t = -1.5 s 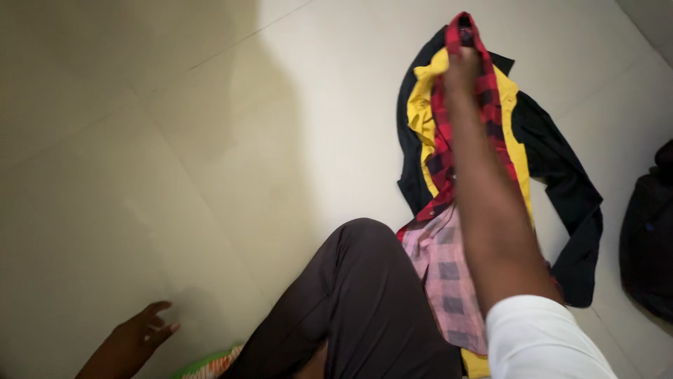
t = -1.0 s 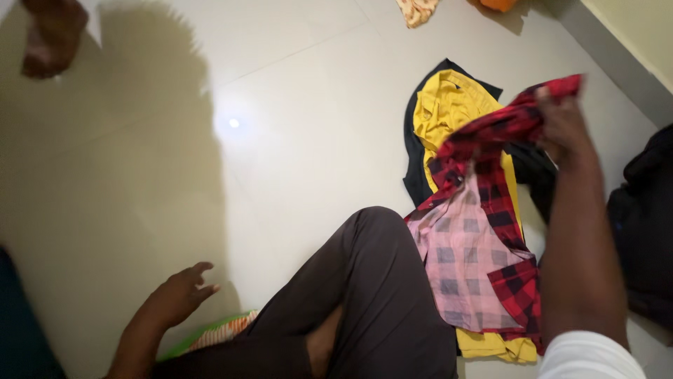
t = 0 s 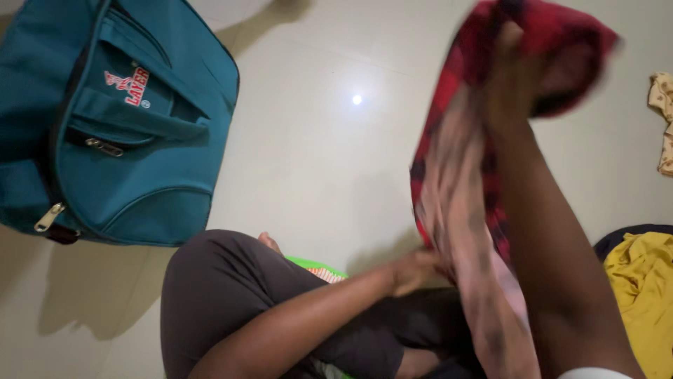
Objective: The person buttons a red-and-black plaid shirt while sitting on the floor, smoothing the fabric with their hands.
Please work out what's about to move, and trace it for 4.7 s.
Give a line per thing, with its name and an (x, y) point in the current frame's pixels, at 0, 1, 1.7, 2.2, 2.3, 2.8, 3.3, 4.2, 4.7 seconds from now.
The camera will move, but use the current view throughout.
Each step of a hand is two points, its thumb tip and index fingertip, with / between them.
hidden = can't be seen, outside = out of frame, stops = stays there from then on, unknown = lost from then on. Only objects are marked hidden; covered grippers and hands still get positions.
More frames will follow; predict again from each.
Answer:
red-and-black plaid shirt: (463, 168) (431, 167) (429, 180) (425, 178) (427, 179) (422, 173) (422, 168) (421, 169) (416, 154)
left hand: (444, 263)/(461, 267) (430, 220)/(422, 222) (365, 193)/(356, 178) (393, 239)/(384, 223) (395, 234)/(384, 221) (380, 214)/(361, 196) (385, 213)/(366, 202) (389, 219)/(385, 210) (343, 154)/(344, 156)
right hand: (497, 43)/(494, 44) (454, 236)/(459, 230) (467, 235)/(474, 225) (426, 242)/(429, 237) (426, 242)/(430, 237) (471, 228)/(483, 224) (462, 218)/(476, 218) (447, 235)/(450, 220) (488, 217)/(498, 208)

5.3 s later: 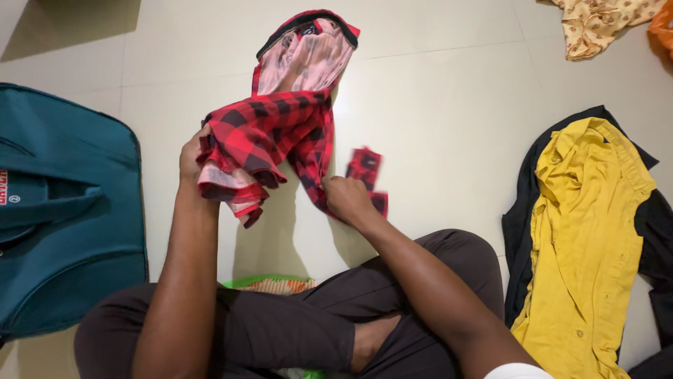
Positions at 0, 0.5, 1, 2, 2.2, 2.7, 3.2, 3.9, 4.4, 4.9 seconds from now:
red-and-black plaid shirt: (289, 121) (275, 117) (291, 131) (346, 133) (340, 139) (330, 152) (336, 135) (321, 102) (320, 131) (312, 135)
left hand: (207, 122)/(224, 118) (172, 122)/(184, 114) (182, 120)/(195, 112) (299, 180)/(303, 177) (214, 164)/(210, 162) (288, 168)/(286, 153) (352, 99)/(338, 77) (304, 116)/(285, 98) (327, 184)/(323, 190) (319, 192)/(315, 181)
right hand: (327, 187)/(327, 186) (370, 134)/(371, 143) (481, 89)/(471, 92) (400, 124)/(394, 122) (379, 153)/(373, 154) (365, 181)/(385, 192) (381, 141)/(392, 126) (462, 109)/(488, 87) (411, 188)/(407, 185) (356, 177)/(361, 185)

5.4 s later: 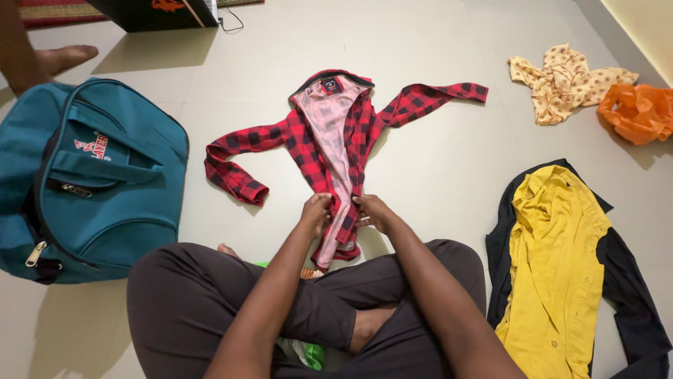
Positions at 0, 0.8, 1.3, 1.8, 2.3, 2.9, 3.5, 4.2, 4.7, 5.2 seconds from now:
red-and-black plaid shirt: (334, 158) (336, 156) (337, 154) (335, 166) (327, 174) (337, 183) (339, 175) (345, 161) (350, 151) (361, 147)
left hand: (328, 195)/(331, 198) (323, 191)/(327, 192) (278, 179)/(282, 182) (294, 216)/(280, 220) (281, 221)/(274, 221) (304, 218)/(286, 200) (324, 175)/(319, 168) (325, 87)/(316, 89) (416, 107)/(401, 97) (442, 149)/(434, 144)
right hand: (355, 198)/(351, 205) (367, 193)/(357, 195) (399, 177)/(393, 179) (332, 218)/(339, 210) (374, 212)/(372, 207) (375, 212)/(378, 196) (362, 201)/(373, 190) (348, 214)/(339, 193) (345, 215)/(342, 193) (345, 209)/(338, 191)

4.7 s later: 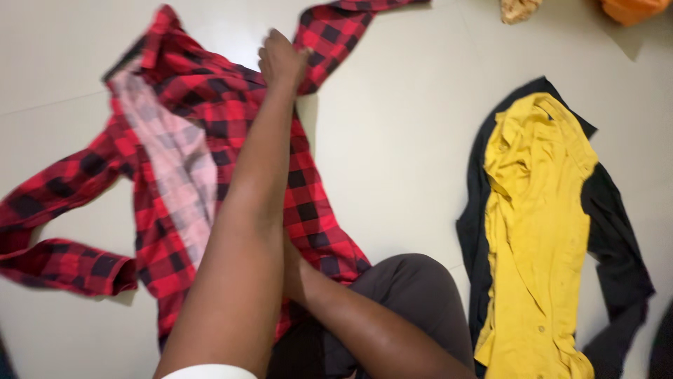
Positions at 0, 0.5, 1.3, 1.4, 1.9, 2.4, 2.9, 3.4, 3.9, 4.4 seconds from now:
red-and-black plaid shirt: (221, 168) (233, 163) (220, 189) (216, 197) (211, 206) (203, 205) (197, 199) (179, 216) (195, 226) (194, 236)
left hand: (305, 49)/(278, 36) (357, 124)/(345, 118) (250, 105)/(233, 84) (138, 115)/(139, 108) (75, 167)/(75, 172) (64, 144)/(40, 144) (89, 87)/(78, 84) (131, 266)/(122, 262) (207, 330)/(183, 301) (179, 326)/(162, 313)
right hand: (244, 283)/(230, 247) (244, 263)/(225, 238) (226, 265)/(228, 234) (226, 267)/(226, 232) (228, 265)/(222, 223) (229, 267)/(222, 224) (226, 268)/(221, 222) (223, 246)/(227, 217) (267, 231)/(277, 207) (193, 332)/(206, 314)

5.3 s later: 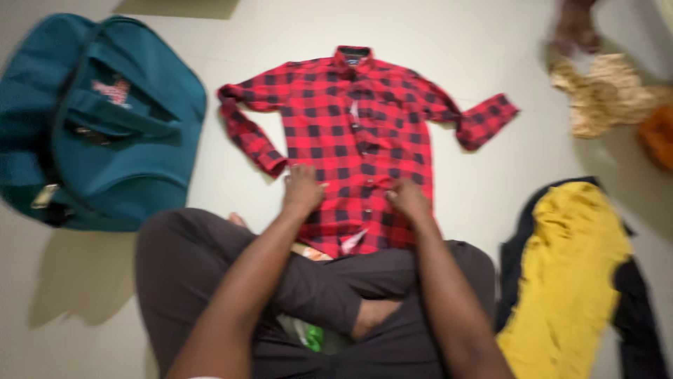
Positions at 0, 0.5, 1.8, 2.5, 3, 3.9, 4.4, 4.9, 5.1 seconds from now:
red-and-black plaid shirt: (357, 149) (356, 133) (363, 150) (362, 141) (362, 137) (365, 143) stops
left hand: (325, 186)/(310, 171) (326, 149)/(309, 127) (352, 216)/(342, 206) (355, 218)/(344, 210) (352, 216)/(345, 208) (357, 219)/(344, 208) (359, 208)/(356, 205) (342, 188)/(341, 188) (348, 193)/(350, 192)
right hand: (388, 194)/(395, 190) (393, 151)/(402, 133) (415, 230)/(413, 228) (424, 229)/(422, 224) (435, 211)/(433, 198) (416, 209)/(420, 204) (375, 209)/(376, 205) (371, 208)/(378, 204) (367, 205)/(374, 193)

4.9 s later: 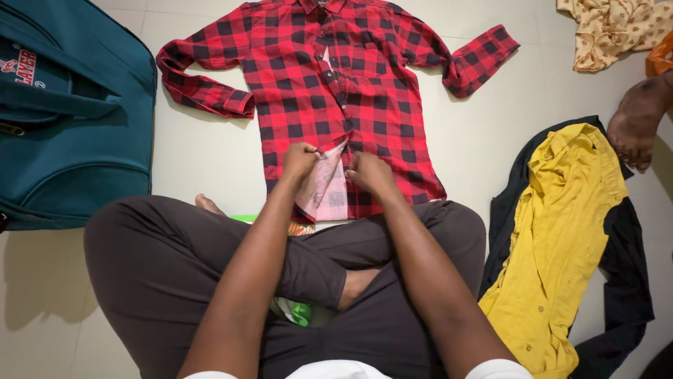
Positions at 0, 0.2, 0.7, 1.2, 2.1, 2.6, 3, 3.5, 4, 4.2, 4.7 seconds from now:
left hand: (317, 154)/(316, 154) (324, 159)/(325, 158) (303, 146)/(304, 148) (348, 168)/(346, 169) (347, 159)/(343, 160) (340, 161)/(339, 158) (344, 165)/(339, 161) (343, 164)/(341, 159) (340, 171)/(336, 162) (340, 166)/(338, 159) (339, 167)/(336, 153)
right hand: (349, 175)/(356, 170) (344, 172)/(351, 159) (367, 155)/(369, 155) (352, 162)/(350, 168) (354, 160)/(353, 156) (354, 162)/(354, 150) (355, 158)/(353, 159) (351, 161)/(351, 161) (361, 155)/(362, 154) (355, 173)/(355, 171) (363, 168)/(359, 164)

